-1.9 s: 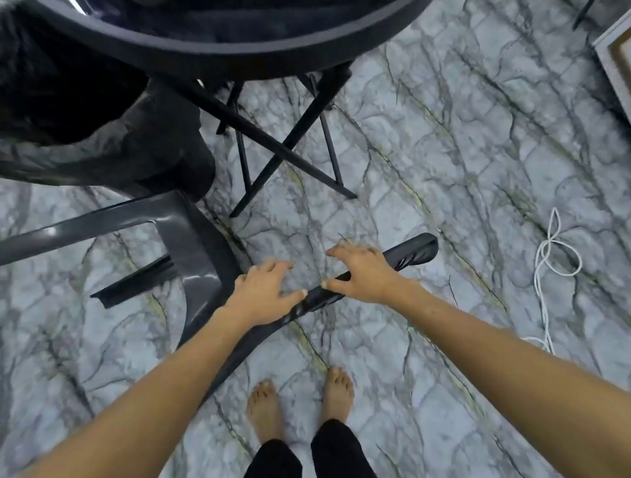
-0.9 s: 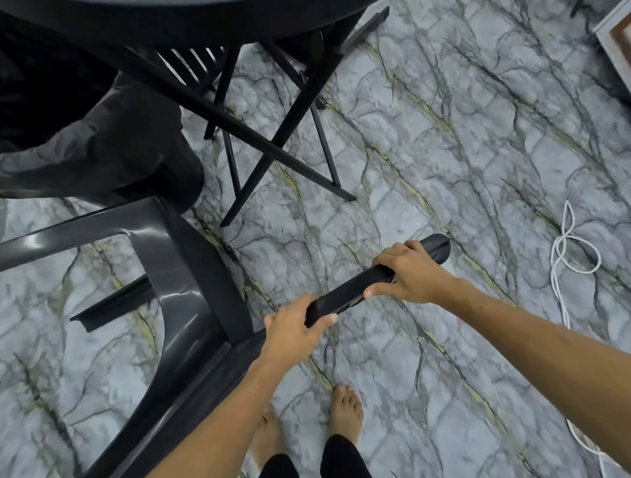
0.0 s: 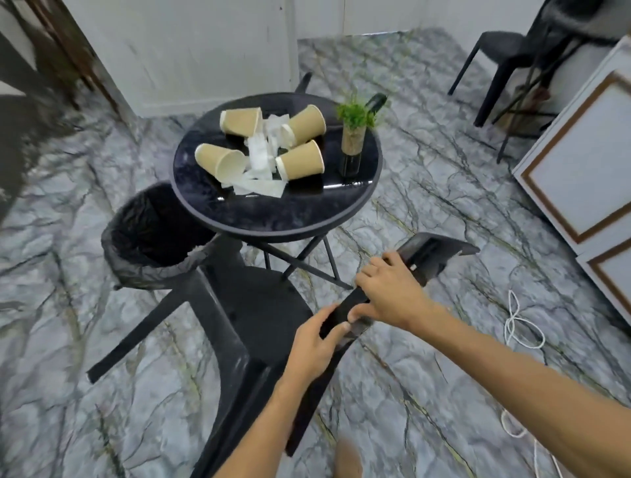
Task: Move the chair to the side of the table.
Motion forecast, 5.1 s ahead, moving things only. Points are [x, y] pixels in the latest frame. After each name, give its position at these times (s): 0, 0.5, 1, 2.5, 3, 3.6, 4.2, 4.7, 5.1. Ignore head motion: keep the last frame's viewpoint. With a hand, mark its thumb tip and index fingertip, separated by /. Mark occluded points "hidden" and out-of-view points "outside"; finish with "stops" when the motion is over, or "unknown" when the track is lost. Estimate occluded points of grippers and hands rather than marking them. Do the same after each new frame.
black plastic chair: [276, 340] [257, 367] [217, 419] [167, 466] [233, 406] [299, 339] [293, 335] [291, 345] [291, 345]
left hand: [346, 324]/[338, 304] [294, 414]/[298, 393] outside outside outside outside outside/[176, 460] [414, 338]/[361, 276] [529, 267]/[461, 240]
right hand: [351, 319]/[370, 290] [337, 363]/[365, 328] outside outside outside [401, 443]/[426, 423] [387, 396]/[393, 376] [458, 332]/[466, 280] [536, 272]/[532, 244]

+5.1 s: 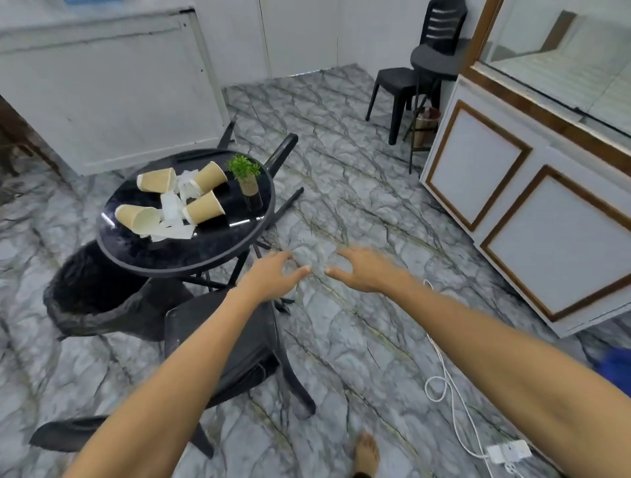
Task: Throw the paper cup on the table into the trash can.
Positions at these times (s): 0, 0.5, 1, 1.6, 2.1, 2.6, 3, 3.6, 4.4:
left hand: [312, 267]/[291, 255] [344, 254]/[321, 251] [327, 208]/[313, 211] [326, 158]/[315, 165] [310, 125]/[299, 137] [300, 106]/[291, 115] [303, 93]/[294, 100] [278, 77]/[269, 87] [230, 67]/[223, 79]
right hand: [325, 269]/[340, 250] [352, 261]/[361, 250] [337, 212]/[347, 209] [333, 160]/[339, 161] [317, 130]/[324, 134] [306, 106]/[310, 108] [308, 89]/[311, 93] [280, 73]/[279, 76] [231, 62]/[226, 68]

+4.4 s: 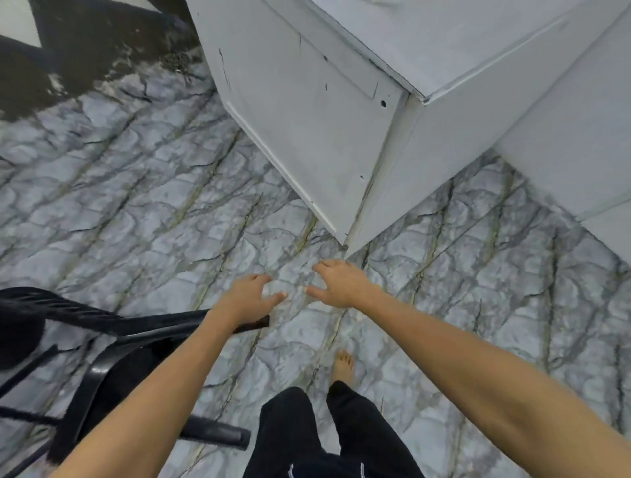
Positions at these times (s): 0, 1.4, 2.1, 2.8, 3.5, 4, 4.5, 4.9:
black plastic chair: [113, 360] [113, 360] [113, 360] [113, 370] [117, 361] [59, 358] [36, 365] outside
left hand: [285, 293]/[268, 278] [119, 192]/[112, 209] [32, 258]/[39, 282] [74, 315]/[76, 333] [81, 314]/[86, 321] [17, 311]/[25, 327] [18, 329]/[4, 348] outside
right hand: [304, 287]/[315, 265] [139, 181]/[136, 177] [48, 248]/[41, 248] [53, 305]/[50, 314] [56, 313]/[49, 317] outside outside outside

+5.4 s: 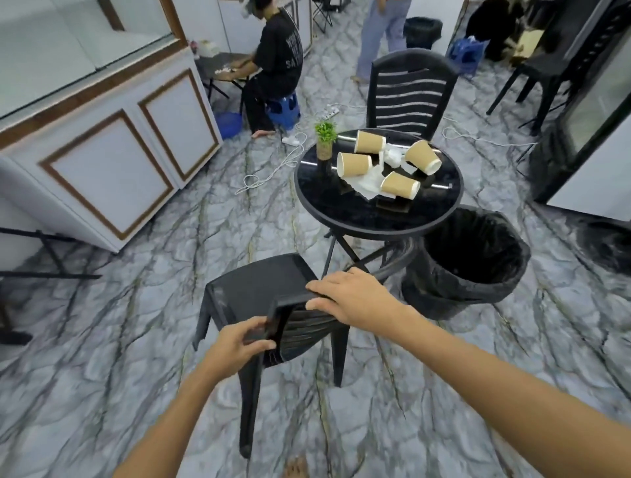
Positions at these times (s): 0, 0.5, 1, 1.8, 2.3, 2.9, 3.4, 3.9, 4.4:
black plastic chair: [286, 310] [256, 338] [240, 351] [263, 348] [332, 326] [338, 323] [343, 318] stops
left hand: [273, 345]/[276, 323] [207, 384]/[205, 377] [178, 429]/[171, 427] [201, 408]/[202, 400] [291, 353]/[289, 352] [291, 328]/[283, 333] [442, 336]/[431, 313] [584, 345]/[547, 308] [573, 331]/[537, 305]
right hand: [308, 299]/[313, 287] [236, 370]/[257, 360] [265, 362]/[286, 346] [307, 352]/[339, 338] [395, 351]/[417, 345] [391, 357]/[415, 357] [477, 357]/[483, 334] [601, 367]/[605, 339] [589, 344]/[591, 326]

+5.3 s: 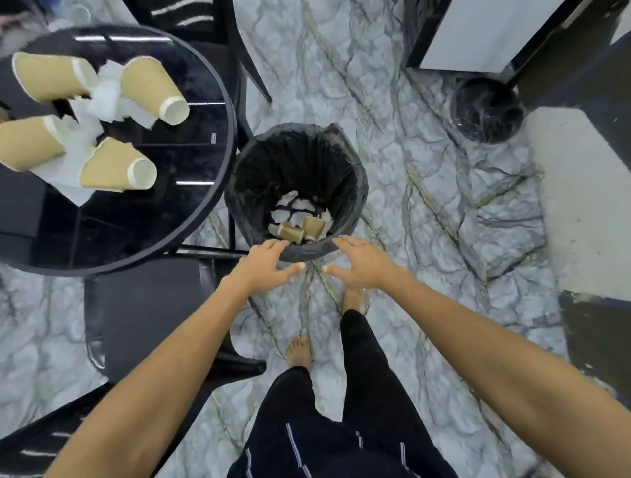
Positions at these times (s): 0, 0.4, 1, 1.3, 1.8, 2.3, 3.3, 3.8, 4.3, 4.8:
brown paper cup: [117, 168] [117, 168] [117, 168] [112, 158] [118, 163] [145, 152] [272, 196] stops
brown paper cup: [155, 90] [155, 90] [155, 90] [148, 96] [144, 96] [181, 90] [294, 179] [289, 182] stops
left hand: [305, 265]/[286, 242] [308, 192]/[284, 181] [155, 139]/[121, 141] [137, 143]/[104, 143] [149, 155]/[125, 144] [175, 142]/[152, 130] [290, 192]/[278, 191] [285, 196]/[275, 193] [290, 155]/[270, 142] [182, 123]/[150, 115]
right hand: [326, 267]/[336, 238] [323, 193]/[322, 167] [193, 121]/[193, 92] [150, 104]/[157, 73] [137, 113]/[153, 66] [187, 105]/[191, 65] [298, 186]/[299, 167] [294, 193]/[295, 179] [298, 151]/[289, 132] [206, 106]/[188, 71]

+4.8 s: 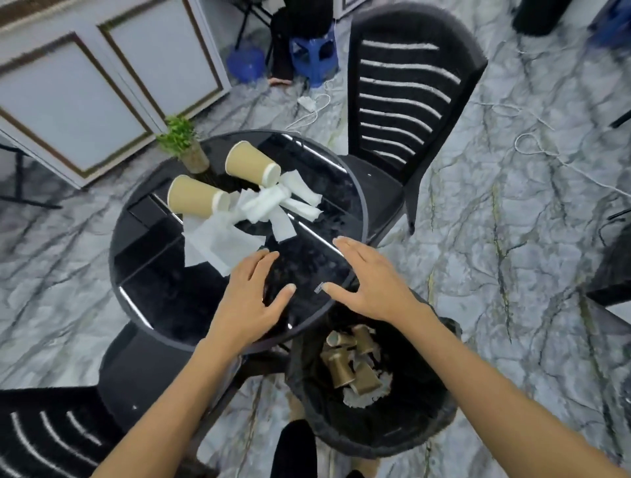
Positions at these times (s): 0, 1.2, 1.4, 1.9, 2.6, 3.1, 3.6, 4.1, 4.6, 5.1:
brown paper cup: [197, 198] [216, 195] [215, 191] [252, 222] [373, 330] [349, 358] [357, 365] stops
brown paper cup: [252, 165] [250, 172] [250, 171] [296, 198] [408, 308] [374, 351] [367, 339] stops
left hand: [291, 285]/[276, 253] [231, 188]/[218, 180] [228, 185]/[214, 172] [264, 223]/[252, 200] [410, 361]/[396, 323] [377, 363]/[362, 345] [366, 348]/[357, 328] [378, 353]/[366, 321] [319, 310]/[305, 275] [247, 252]/[229, 219]
right hand: [325, 282]/[336, 238] [241, 180]/[247, 153] [240, 180]/[246, 150] [284, 209]/[292, 172] [420, 341]/[436, 302] [387, 353]/[395, 331] [375, 351]/[385, 329] [391, 353]/[400, 320] [347, 305]/[358, 267] [279, 231]/[296, 198]

